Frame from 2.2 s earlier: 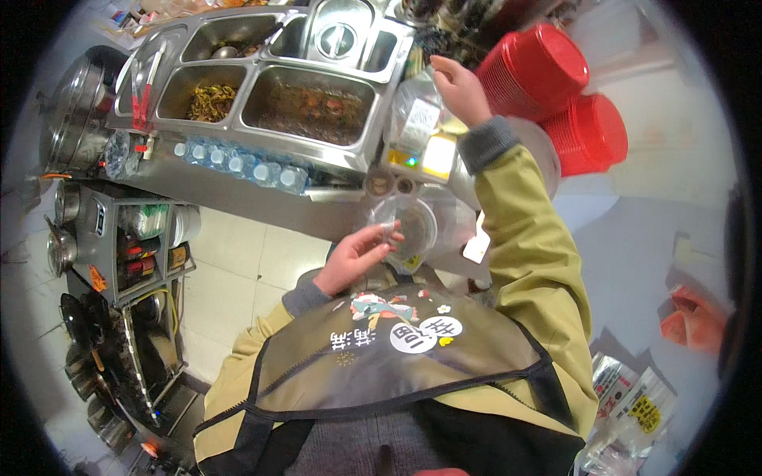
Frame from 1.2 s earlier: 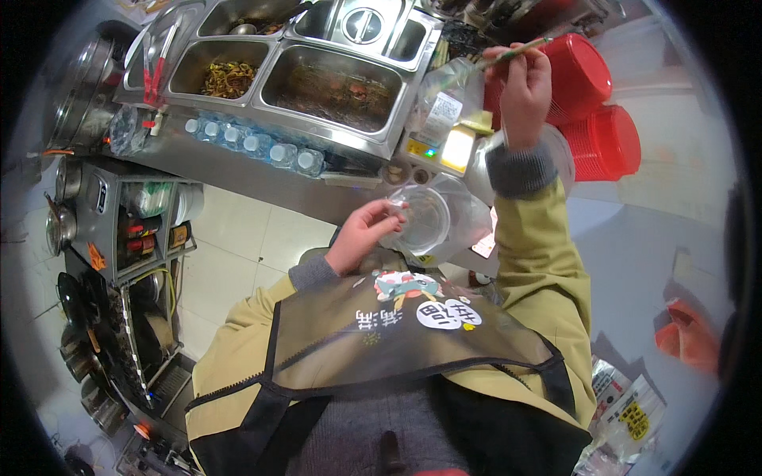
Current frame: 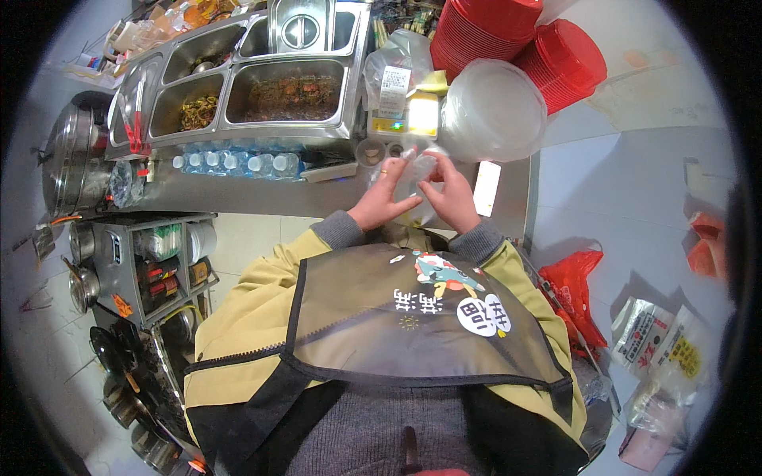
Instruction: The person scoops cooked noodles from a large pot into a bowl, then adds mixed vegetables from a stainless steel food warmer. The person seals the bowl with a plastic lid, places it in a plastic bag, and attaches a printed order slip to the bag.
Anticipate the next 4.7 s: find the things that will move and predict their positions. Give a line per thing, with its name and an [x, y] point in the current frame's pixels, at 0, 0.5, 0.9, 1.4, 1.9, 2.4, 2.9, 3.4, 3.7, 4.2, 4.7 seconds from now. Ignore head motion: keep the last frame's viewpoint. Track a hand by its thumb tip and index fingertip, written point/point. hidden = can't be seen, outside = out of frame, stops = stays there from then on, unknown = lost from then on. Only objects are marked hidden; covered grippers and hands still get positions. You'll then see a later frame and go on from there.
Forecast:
clear plastic takeaway bag with yellow print: [417, 178] [407, 187] [406, 189] [409, 190] [417, 192] [409, 194] [410, 193] [412, 192] [405, 192] [407, 195] [412, 196]
left hand: [419, 203]/[413, 153] [445, 177]/[445, 188] [435, 179]/[439, 178] [424, 201]/[431, 193] [415, 200]/[421, 194] [382, 215]/[373, 211] [398, 214]/[390, 207] [393, 194]/[387, 190] [396, 195]/[388, 193] [397, 193]/[389, 188] [404, 191]/[400, 198]
right hand: [424, 186]/[427, 157] [442, 187]/[443, 162] [441, 188]/[444, 185] [420, 198]/[414, 183] [425, 180]/[420, 184] [439, 156]/[435, 160] [419, 180]/[414, 156] [398, 198]/[395, 174] [400, 190]/[399, 170] [415, 180]/[411, 164] [428, 171]/[419, 166]

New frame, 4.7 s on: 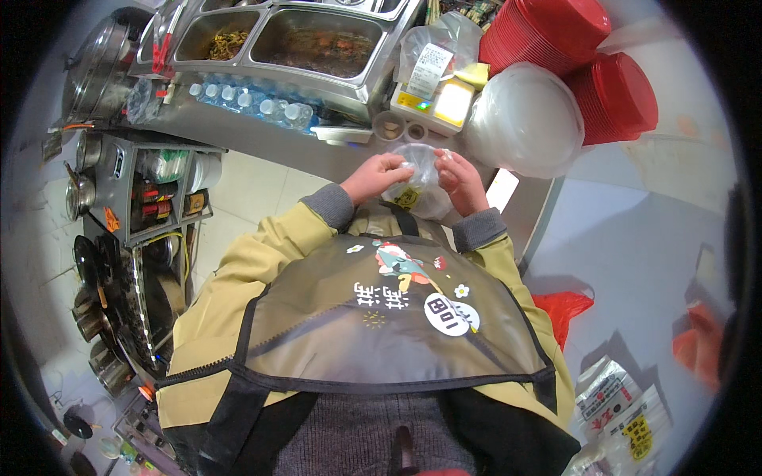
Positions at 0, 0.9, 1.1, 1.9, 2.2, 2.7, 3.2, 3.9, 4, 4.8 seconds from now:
white printed order slip: [429, 70] [429, 70] [429, 70] [429, 70] [429, 70] [429, 70] [429, 70] [429, 70] [431, 68] [450, 100]
left hand: [411, 173]/[405, 179] [393, 193]/[401, 195] [416, 176]/[426, 174] [399, 212]/[397, 206] [383, 214]/[382, 211] [406, 189]/[398, 194] [407, 179]/[407, 187] [419, 177]/[421, 184] [414, 181]/[417, 186] [407, 185]/[409, 185]
right hand: [442, 160]/[435, 153] [475, 165]/[462, 155] [443, 184]/[431, 165] [450, 160]/[454, 151] [445, 155]/[452, 146] [455, 157]/[452, 145] [462, 154]/[462, 146] [434, 106]/[446, 96] [430, 87]/[440, 81] [445, 125]/[446, 111]

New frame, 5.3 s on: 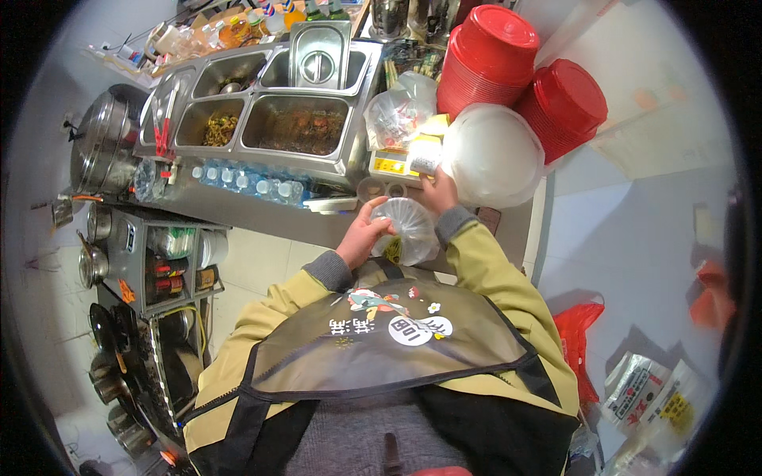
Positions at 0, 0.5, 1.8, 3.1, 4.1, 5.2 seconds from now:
clear plastic takeaway bag with yellow print: [405, 230] [417, 242] [408, 233] [404, 242] [408, 233] [405, 243]
white printed order slip: [424, 155] [417, 210] [410, 225] [391, 224] [418, 202] [401, 214]
small red sticker: hidden hidden [622, 44] hidden hidden [389, 222]
left hand: [386, 219]/[385, 202] [408, 208]/[418, 204] [402, 227]/[409, 216] [376, 226]/[393, 218] [395, 239]/[378, 208] [393, 216]/[377, 207]
right hand: [423, 180]/[427, 171] [440, 248]/[431, 223] [623, 52]/[628, 51] [395, 224]/[409, 218] [435, 216]/[432, 208] [416, 230]/[409, 202]

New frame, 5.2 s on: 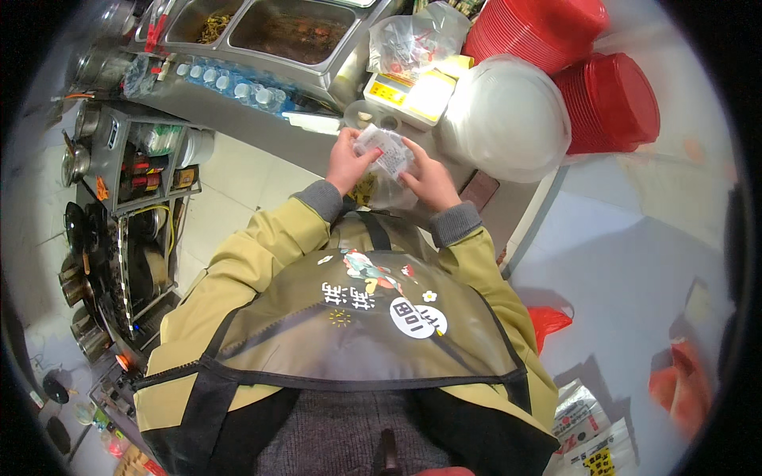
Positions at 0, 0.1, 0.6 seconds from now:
white printed order slip: [386, 150] [387, 150] [398, 159]
left hand: [379, 150]/[363, 135] [380, 149]/[364, 134] [377, 158]/[374, 160]
right hand: [399, 172]/[401, 139] [408, 176]/[409, 146] [434, 231]/[441, 221]

